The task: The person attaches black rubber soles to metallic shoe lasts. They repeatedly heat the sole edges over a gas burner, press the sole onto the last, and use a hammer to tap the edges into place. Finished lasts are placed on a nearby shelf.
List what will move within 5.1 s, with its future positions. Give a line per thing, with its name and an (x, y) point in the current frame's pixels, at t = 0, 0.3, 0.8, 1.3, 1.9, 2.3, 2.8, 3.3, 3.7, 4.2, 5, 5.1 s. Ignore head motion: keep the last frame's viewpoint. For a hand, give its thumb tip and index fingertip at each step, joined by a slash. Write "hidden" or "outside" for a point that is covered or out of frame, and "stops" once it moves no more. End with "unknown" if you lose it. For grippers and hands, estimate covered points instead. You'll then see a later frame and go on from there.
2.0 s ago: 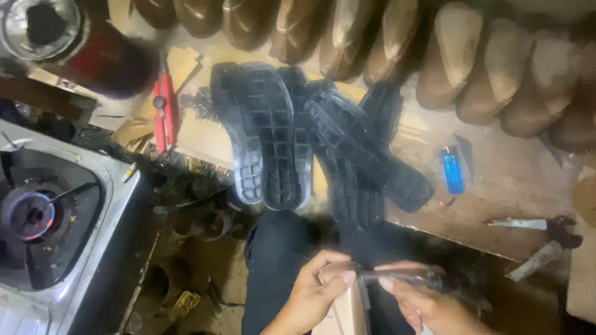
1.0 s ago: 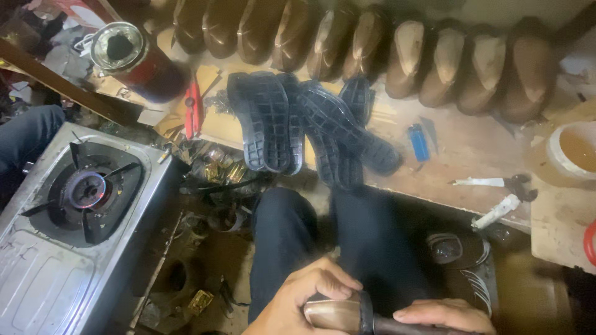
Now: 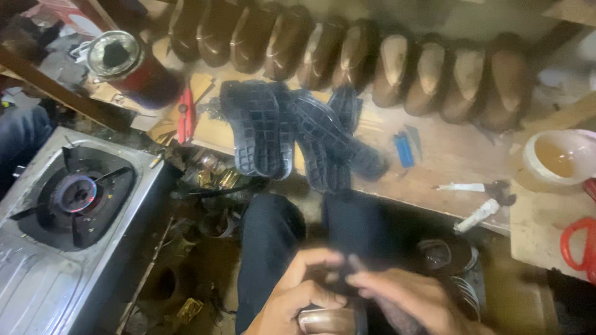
hammer with white-wrapped handle: (396, 307) (392, 298) (415, 312) (414, 318) outside (413, 334) outside (373, 289) (343, 260) (355, 254) (408, 301) (417, 309)
bronze shoe on a last: (331, 320) (336, 289) (326, 287) (332, 297) (330, 298) (328, 291) (333, 280) (330, 235) (320, 229) (323, 227) (336, 227) (337, 224)
left hand: (346, 321)/(341, 303) (267, 322)/(289, 283) (315, 286)/(331, 281) (325, 300)/(337, 297) (319, 295)/(341, 297) (317, 285)/(339, 285) (308, 275)/(312, 250) (284, 240)/(286, 226) (283, 236)/(282, 222) (281, 235)/(279, 224) (323, 256)/(308, 210) (323, 252)/(306, 211)
right hand: (382, 328)/(367, 278) (375, 328)/(383, 277) (391, 298)/(381, 291) (386, 314)/(381, 309) outside/(398, 334) (388, 334)/(385, 329) outside/(387, 311) (374, 310)/(367, 269) (336, 273)/(334, 241) (350, 272)/(354, 246) outside/(466, 312) (375, 293)/(369, 254)

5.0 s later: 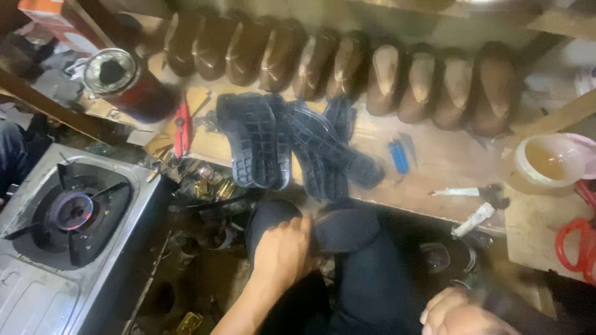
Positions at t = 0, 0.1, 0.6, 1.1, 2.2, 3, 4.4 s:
hammer with white-wrapped handle: (406, 305) (416, 312) (383, 279) (398, 280) (484, 329) (436, 280) (504, 181)
bronze shoe on a last: (333, 233) (334, 230) (330, 233) (330, 237) (329, 242) (329, 242) (350, 275)
left hand: (321, 262)/(305, 217) (321, 258)/(303, 218) (315, 261)/(303, 224) (311, 267)/(300, 225) (314, 271)/(305, 221) (310, 273)/(305, 228) (342, 298)/(356, 252)
right hand: outside/(460, 312) (373, 297)/(366, 259) (372, 282)/(376, 255) (377, 296)/(382, 264) (394, 306)/(384, 278) (393, 292)/(401, 273) (389, 283)/(372, 230)

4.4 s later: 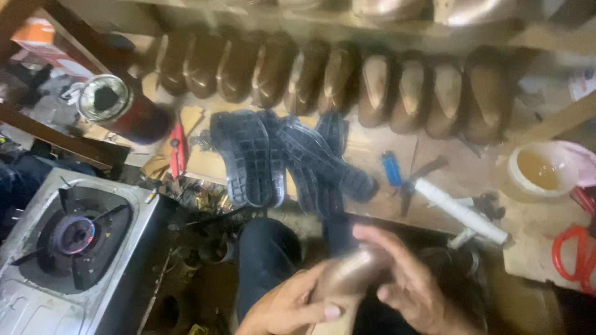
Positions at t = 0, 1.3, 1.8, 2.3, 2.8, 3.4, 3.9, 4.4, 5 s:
bronze shoe on a last: (346, 287) (323, 244) (326, 259) (502, 198) outside outside stops
bronze shoe on a last: (475, 11) (475, 11) (475, 11) (475, 11) (475, 11) (475, 11) (475, 11) outside (513, 86)
left hand: (338, 312)/(352, 262) (258, 211)/(264, 198) (259, 215)/(269, 202) (298, 246)/(305, 237) (291, 237)/(291, 230) (292, 244)/(292, 237) (292, 243)/(292, 237) (295, 241)/(295, 234) (297, 243)/(295, 226)
right hand: (384, 294)/(367, 240) (379, 310)/(374, 229) (360, 326)/(338, 252) (510, 252)/(538, 198) outside outside outside outside (520, 184)/(579, 103)

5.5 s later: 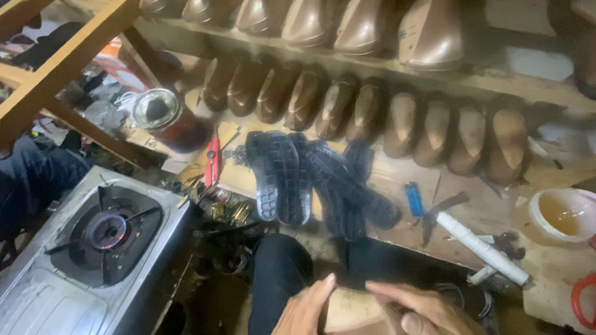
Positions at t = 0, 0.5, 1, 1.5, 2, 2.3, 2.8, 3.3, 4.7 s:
bronze shoe on a last: (359, 314) (350, 311) (343, 317) (360, 308) (340, 269) (315, 250) (214, 233) (226, 259) (68, 213)
left hand: (338, 316)/(332, 274) outside/(344, 266) (350, 330)/(353, 273) outside/(359, 268) (264, 251)/(285, 229) (233, 253)/(251, 224) (236, 290)/(229, 246) (215, 276)/(214, 245) (62, 235)/(38, 227)
right hand: (403, 329)/(370, 288) (354, 329)/(333, 284) (346, 325)/(336, 288) (354, 313)/(345, 259) (392, 308)/(386, 256) (352, 260)/(355, 229) (246, 254)/(232, 241) (290, 312)/(279, 294) (328, 288)/(316, 270)

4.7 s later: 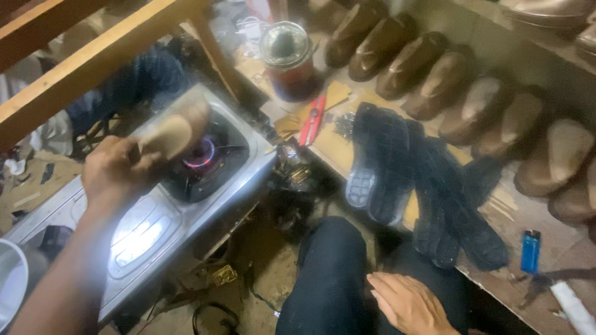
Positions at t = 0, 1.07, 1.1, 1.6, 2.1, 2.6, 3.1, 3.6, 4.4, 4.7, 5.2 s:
bronze shoe on a last: (172, 130) (381, 316) (385, 316) (378, 306) (378, 306) (378, 306) (378, 306) (378, 306) (408, 312) (385, 297) (377, 327)
black rubber sole: (391, 166) (391, 166) (391, 166) (408, 186) (287, 198) (222, 151) (201, 159) (181, 153) (364, 223) (490, 302) outside
left hand: (163, 149)/(145, 134) (372, 287)/(374, 277) (377, 290)/(378, 278) (346, 257)/(350, 232) (296, 214)/(308, 204) (227, 220)/(229, 206) (194, 178)/(191, 169) (164, 177)/(161, 176) (383, 333)/(404, 303) (427, 329)/(443, 293) (361, 293)/(379, 273)
right hand: (377, 298)/(371, 274) (406, 223)/(414, 192) (399, 226)/(406, 192) (444, 204)/(441, 173) (317, 236)/(325, 209) (243, 163)/(255, 160) (236, 166)/(228, 144) (279, 180)/(275, 166) (360, 213)/(345, 190) (504, 319)/(486, 274) outside/(409, 331)

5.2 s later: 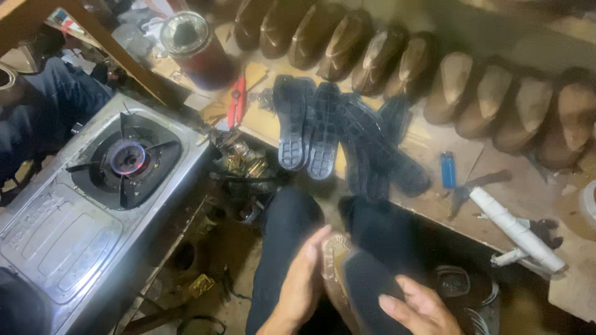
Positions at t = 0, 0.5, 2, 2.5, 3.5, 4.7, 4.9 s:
bronze shoe on a last: (341, 279) (334, 285) (345, 269) (342, 273) (326, 267) (342, 273) (345, 273)
black rubber sole: (377, 293) (352, 296) (343, 290) (342, 296) (333, 294) (338, 296) (339, 299)
left hand: (314, 249)/(330, 229) (309, 254)/(331, 237) (302, 269)/(306, 239) (310, 273)/(315, 256) (298, 274)/(303, 260) (320, 286)/(321, 267) (317, 285)/(315, 272)
right hand: (385, 301)/(372, 275) (361, 299)/(352, 285) (348, 294)/(348, 280) (342, 298)/(338, 281) (318, 291)/(319, 278) (358, 293)/(366, 287) (361, 295)/(368, 285)

